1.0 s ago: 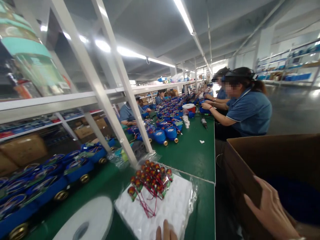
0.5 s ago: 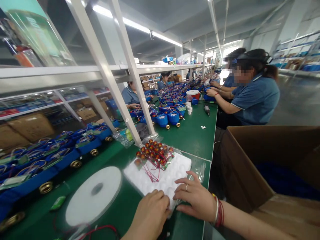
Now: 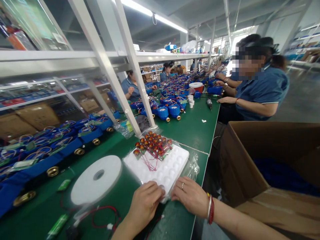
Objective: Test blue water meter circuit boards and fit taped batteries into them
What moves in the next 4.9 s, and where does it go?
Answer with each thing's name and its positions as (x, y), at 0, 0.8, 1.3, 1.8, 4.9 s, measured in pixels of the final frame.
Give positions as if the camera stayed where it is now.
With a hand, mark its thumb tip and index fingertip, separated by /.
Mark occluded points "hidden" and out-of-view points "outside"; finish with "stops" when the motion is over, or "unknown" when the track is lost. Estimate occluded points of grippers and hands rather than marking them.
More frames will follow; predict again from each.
clear plastic wrap: (187, 173) (186, 174) (186, 180) (186, 185) (193, 168)
left hand: (161, 195)/(162, 201) (161, 198)/(164, 201) (151, 202)/(154, 203) (134, 199)/(134, 195) outside
right hand: (170, 198)/(174, 197) (172, 202)/(171, 203) (180, 206)/(181, 206) (195, 201)/(188, 187) outside

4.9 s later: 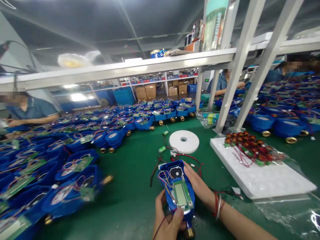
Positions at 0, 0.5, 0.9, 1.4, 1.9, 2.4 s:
blue water meter with circuit board: (178, 191) (172, 186) stops
white foam tape roll: (184, 140) (184, 140) (184, 140) (186, 137) (177, 128) (177, 128)
red and black test lead with connector: (184, 156) (184, 156) (184, 156) (187, 154) (193, 147) (187, 148)
right hand: (184, 167)/(179, 161) (216, 165)/(210, 160) (202, 159)/(197, 157) (200, 168)/(197, 163) (206, 156)/(204, 154) (190, 152)/(191, 149)

